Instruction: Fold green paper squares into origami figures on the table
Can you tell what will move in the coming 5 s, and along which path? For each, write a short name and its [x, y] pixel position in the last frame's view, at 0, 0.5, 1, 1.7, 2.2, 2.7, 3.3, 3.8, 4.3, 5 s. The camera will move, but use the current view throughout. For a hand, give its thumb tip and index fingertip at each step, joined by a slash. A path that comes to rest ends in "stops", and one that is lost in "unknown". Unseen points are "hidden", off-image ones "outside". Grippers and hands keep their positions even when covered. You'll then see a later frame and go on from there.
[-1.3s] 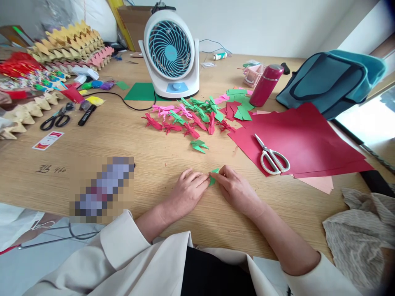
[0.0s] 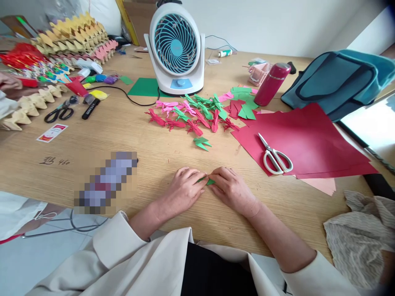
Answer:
left hand: [202, 188]/[209, 180] [205, 182]/[207, 182] [203, 184]/[206, 184] [204, 181]/[205, 182] [204, 180]/[202, 183] [202, 178]/[201, 182] [201, 179]/[200, 179] [200, 179]/[199, 179] [197, 176]/[198, 179] [205, 192]/[212, 181]
right hand: [211, 185]/[208, 181] [215, 184]/[213, 186] [214, 185]/[213, 189] [215, 184]/[213, 186] stops

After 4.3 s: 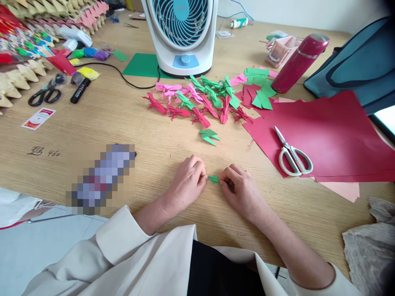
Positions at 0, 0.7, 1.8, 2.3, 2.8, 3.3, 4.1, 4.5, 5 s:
green origami paper piece: [214, 178] [218, 180] [223, 182] [223, 181] [225, 181] [224, 181] [227, 183] [225, 179] [227, 182]
left hand: [203, 175]/[204, 179] [212, 193]/[219, 181] [219, 203]/[221, 182] [221, 202]/[221, 182] [222, 208]/[221, 182] stops
right hand: [225, 182]/[223, 186] [225, 183]/[223, 185] [231, 181]/[225, 184] [230, 181]/[224, 183] [231, 182]/[225, 182] [231, 182]/[223, 181] [238, 183]/[222, 183] [240, 187]/[225, 188] [235, 195]/[227, 193]

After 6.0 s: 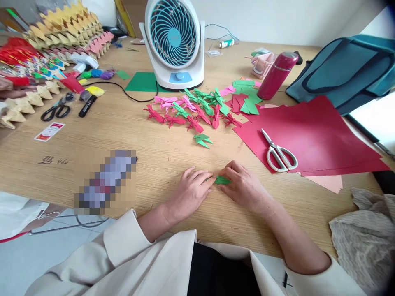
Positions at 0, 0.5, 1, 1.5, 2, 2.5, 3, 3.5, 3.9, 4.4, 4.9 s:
green origami paper piece: [222, 180] [218, 182] [218, 176] [218, 170] [218, 167] [219, 166] [220, 167] [219, 169] [219, 170] [220, 167] [219, 164]
left hand: [210, 188]/[217, 179] [209, 182]/[210, 181] [218, 177]/[217, 178] [219, 171]/[219, 171] [224, 172]/[219, 165] [226, 170]/[218, 170] [226, 170]/[216, 172] [224, 167]/[217, 170] [222, 161]/[218, 168] [221, 159]/[221, 165] [221, 165]/[215, 169]
right hand: [222, 183]/[219, 178] [221, 183]/[218, 181] [221, 181]/[222, 184] [222, 173]/[223, 179] [218, 176]/[222, 182] [218, 174]/[222, 180] [219, 175]/[223, 182] [218, 177]/[222, 183] [218, 177]/[222, 184] [219, 175]/[225, 182] [220, 172]/[222, 177]

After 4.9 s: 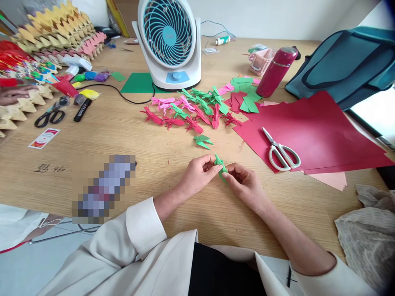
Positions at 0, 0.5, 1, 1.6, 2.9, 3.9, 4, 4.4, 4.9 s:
left hand: [223, 167]/[217, 171] [228, 170]/[219, 172] [228, 170]/[220, 172] [231, 173]/[221, 175] [223, 164]/[213, 167] stops
right hand: [222, 174]/[224, 179] [225, 171]/[226, 179] [219, 177]/[223, 184] [217, 179]/[220, 190] [225, 180]/[218, 177] [223, 183]/[210, 177] [223, 183]/[212, 178] [221, 185]/[216, 185] [229, 177]/[222, 176]

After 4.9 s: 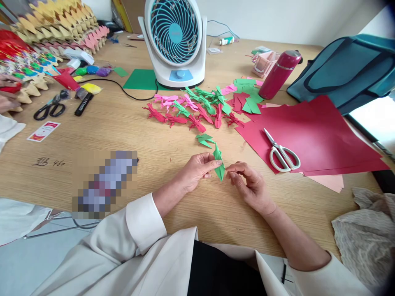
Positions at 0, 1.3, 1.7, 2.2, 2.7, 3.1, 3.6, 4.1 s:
right hand: [231, 176]/[225, 175] [225, 178]/[226, 174] [224, 177]/[230, 170] [226, 176]/[228, 168] [223, 175]/[224, 178] [222, 175]/[224, 179] [222, 174]/[229, 180] [228, 168]/[231, 169]

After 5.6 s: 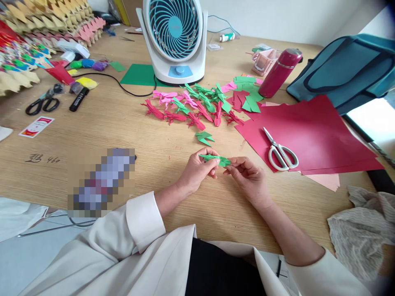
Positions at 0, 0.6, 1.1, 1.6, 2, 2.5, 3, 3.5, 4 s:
green origami paper piece: [218, 160] [219, 160] [219, 159] [220, 168] [224, 170] [228, 165] [223, 167] stops
left hand: [221, 160]/[218, 158] [225, 159]/[221, 160] [225, 159]/[224, 159] [223, 171]/[224, 159] [227, 172]/[225, 161] [229, 170]/[226, 169] [223, 171]/[220, 170] stops
right hand: [228, 168]/[228, 164] [231, 168]/[232, 171] [228, 172]/[228, 174] [229, 167]/[226, 162] [228, 164]/[229, 167] [232, 161]/[234, 165] [229, 165]/[234, 167] [231, 165]/[236, 172] [233, 164]/[239, 163]

